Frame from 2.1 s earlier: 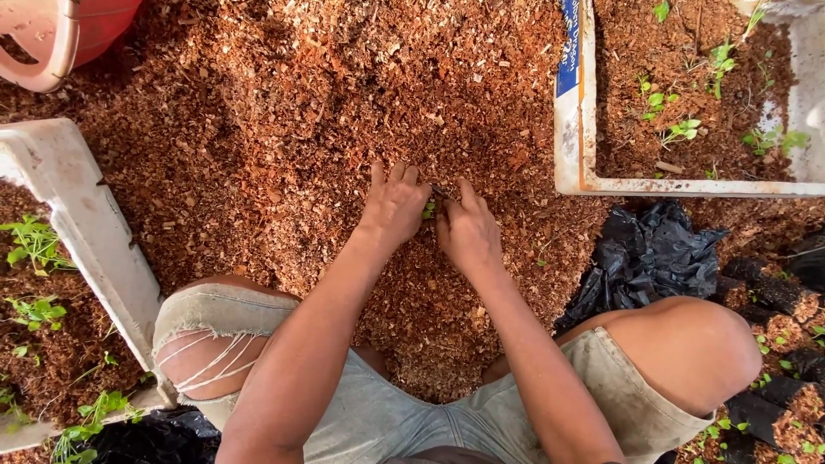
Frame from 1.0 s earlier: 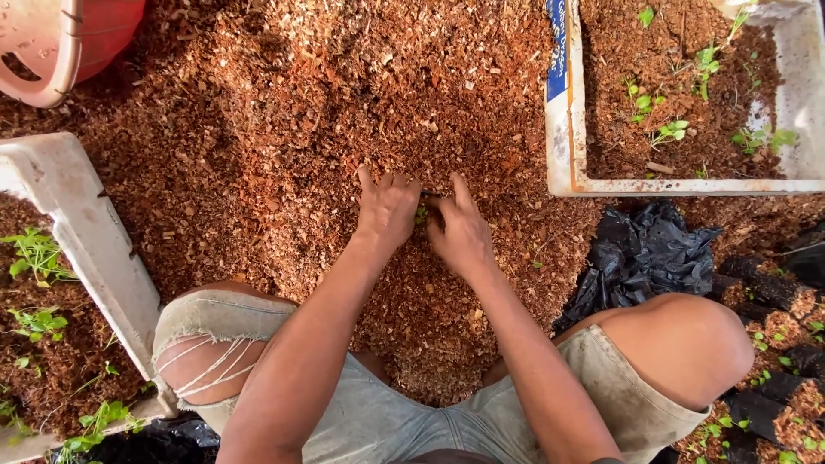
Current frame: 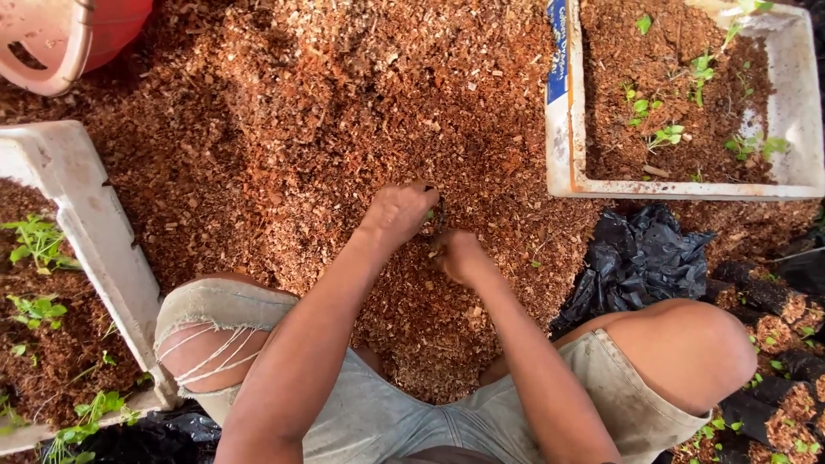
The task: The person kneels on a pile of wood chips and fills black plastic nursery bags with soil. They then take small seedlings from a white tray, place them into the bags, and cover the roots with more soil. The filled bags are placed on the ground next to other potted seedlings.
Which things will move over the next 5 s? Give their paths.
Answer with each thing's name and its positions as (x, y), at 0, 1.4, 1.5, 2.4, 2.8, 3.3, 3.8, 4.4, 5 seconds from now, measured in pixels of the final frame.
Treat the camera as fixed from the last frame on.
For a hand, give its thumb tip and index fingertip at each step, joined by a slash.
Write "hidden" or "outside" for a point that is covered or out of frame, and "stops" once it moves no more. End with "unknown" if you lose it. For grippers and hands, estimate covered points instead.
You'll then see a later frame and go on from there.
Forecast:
left hand: (413, 198)/(428, 197) (406, 221)/(396, 199) (411, 217)/(403, 191) (394, 201)/(404, 185) (418, 204)/(427, 201) (404, 197)/(418, 197) (408, 203)/(420, 203) (419, 223)/(413, 194) (410, 223)/(406, 207)
right hand: (440, 264)/(438, 250) (460, 200)/(456, 179) (460, 205)/(453, 187) (472, 211)/(476, 190) (455, 242)/(455, 224) (441, 220)/(441, 197) (437, 223)/(434, 208) (448, 219)/(442, 208) (441, 227)/(442, 213)

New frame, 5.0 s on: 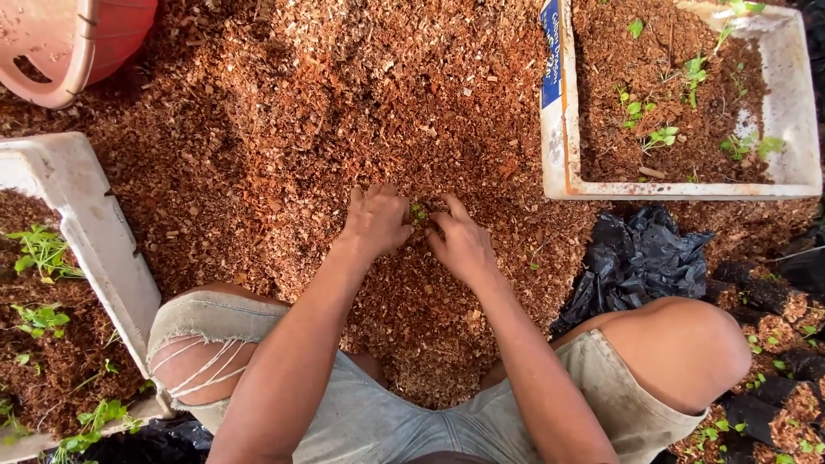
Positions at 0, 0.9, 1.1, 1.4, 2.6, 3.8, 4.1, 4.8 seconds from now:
left hand: (402, 230)/(397, 214) (406, 232)/(406, 212) (408, 231)/(407, 211) (403, 225)/(412, 219) (411, 213)/(396, 223) (398, 215)/(408, 219) (379, 210)/(400, 200) (399, 206)/(415, 200)
right hand: (432, 233)/(434, 220) (433, 226)/(432, 222) (435, 232)/(433, 230) (432, 232)/(430, 223) (434, 255)/(441, 228) (446, 229)/(429, 213) (455, 246)/(451, 238) (425, 239)/(420, 231)

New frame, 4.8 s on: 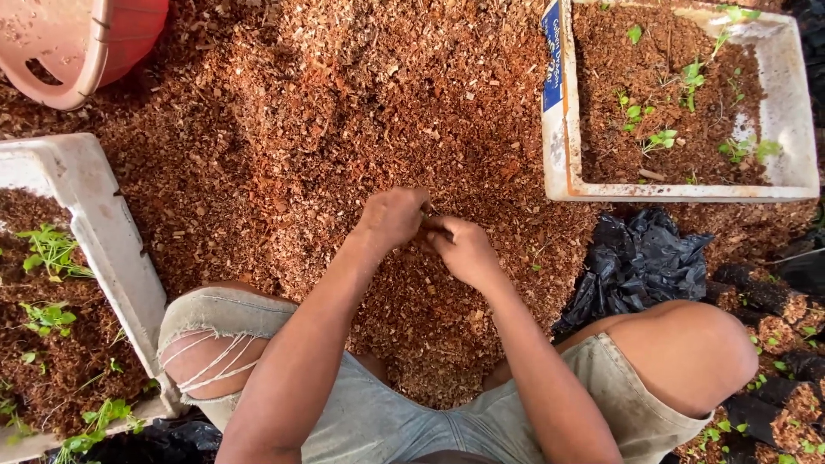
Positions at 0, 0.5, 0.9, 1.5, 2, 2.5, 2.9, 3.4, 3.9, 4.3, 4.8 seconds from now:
left hand: (407, 208)/(423, 203) (402, 222)/(390, 220) (400, 214)/(406, 214) (404, 222)/(398, 223) (412, 216)/(413, 214) (403, 224)/(411, 216) (398, 210)/(404, 213) (409, 209)/(406, 227) (407, 223)/(408, 224) stops

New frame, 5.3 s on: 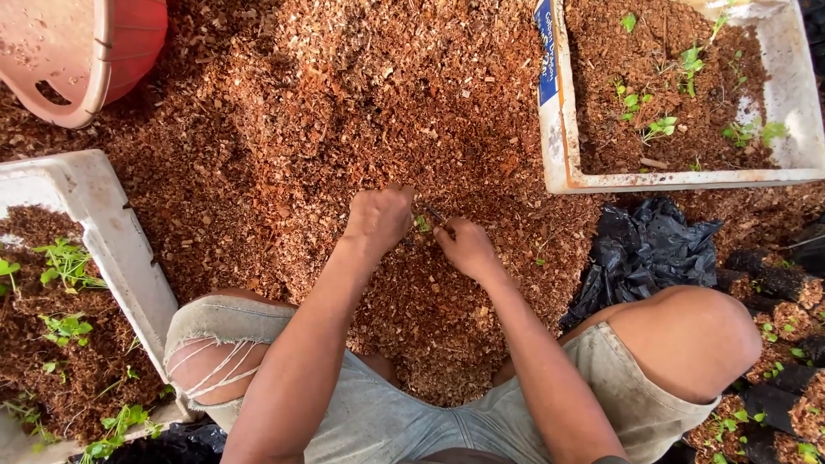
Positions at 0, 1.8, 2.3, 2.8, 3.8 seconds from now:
black nursery bag with seedling: (425, 223) outside outside outside outside
right hand: (435, 237)/(442, 241) outside outside (791, 331)/(787, 328) (824, 288)/outside

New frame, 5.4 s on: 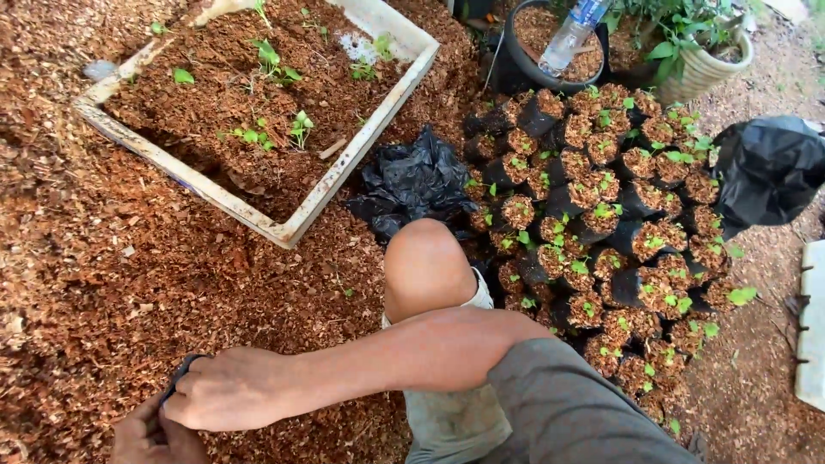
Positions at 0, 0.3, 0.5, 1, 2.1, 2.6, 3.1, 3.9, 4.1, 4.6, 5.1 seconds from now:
black plastic nursery bag: (181, 379) (163, 377) (154, 382) (164, 393) (152, 380) (109, 409) (61, 448) (62, 443) (76, 425) (53, 434) (35, 434)
left hand: (169, 401)/(171, 397) (170, 388)/(143, 389) (153, 394)/(108, 399) (171, 401)/(138, 393) (147, 400)/(124, 406) (109, 429)/(98, 404) outside/(6, 443) (25, 463)/(10, 430) (37, 444)/(25, 409) (12, 458)/outside outside
right hand: (203, 404)/(203, 407) (178, 407)/(179, 411) (184, 409)/(178, 416) (192, 402)/(179, 409) (185, 401)/(170, 400) (151, 318)/(121, 323) (211, 358)/(197, 329) (92, 277)/(93, 231) (99, 271)/(109, 210) outside (219, 415)/(175, 396)

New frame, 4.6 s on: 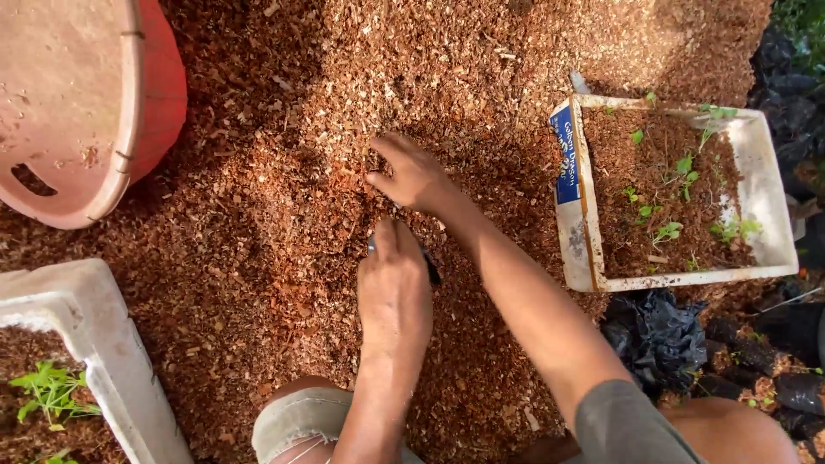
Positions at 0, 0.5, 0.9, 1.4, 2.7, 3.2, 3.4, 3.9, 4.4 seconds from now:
black plastic nursery bag: (423, 260) (402, 248) (430, 266) (431, 288) (462, 315) (478, 321) (472, 316) (468, 311) (456, 316)
left hand: (398, 252)/(398, 225) (375, 247)/(379, 222) (417, 261)/(418, 252) (421, 285)/(426, 274) (453, 314)/(461, 287) (451, 332)/(470, 294) (459, 323)/(472, 297) (449, 315)/(465, 286) (431, 313)/(444, 291)
right hand: (367, 181)/(366, 144) (420, 329)/(404, 289) (489, 401)/(462, 354) (513, 326)/(520, 289) (509, 326)/(503, 293) (516, 306)/(494, 284) (519, 306)/(503, 282) (483, 312)/(482, 313) (478, 335)/(462, 317)

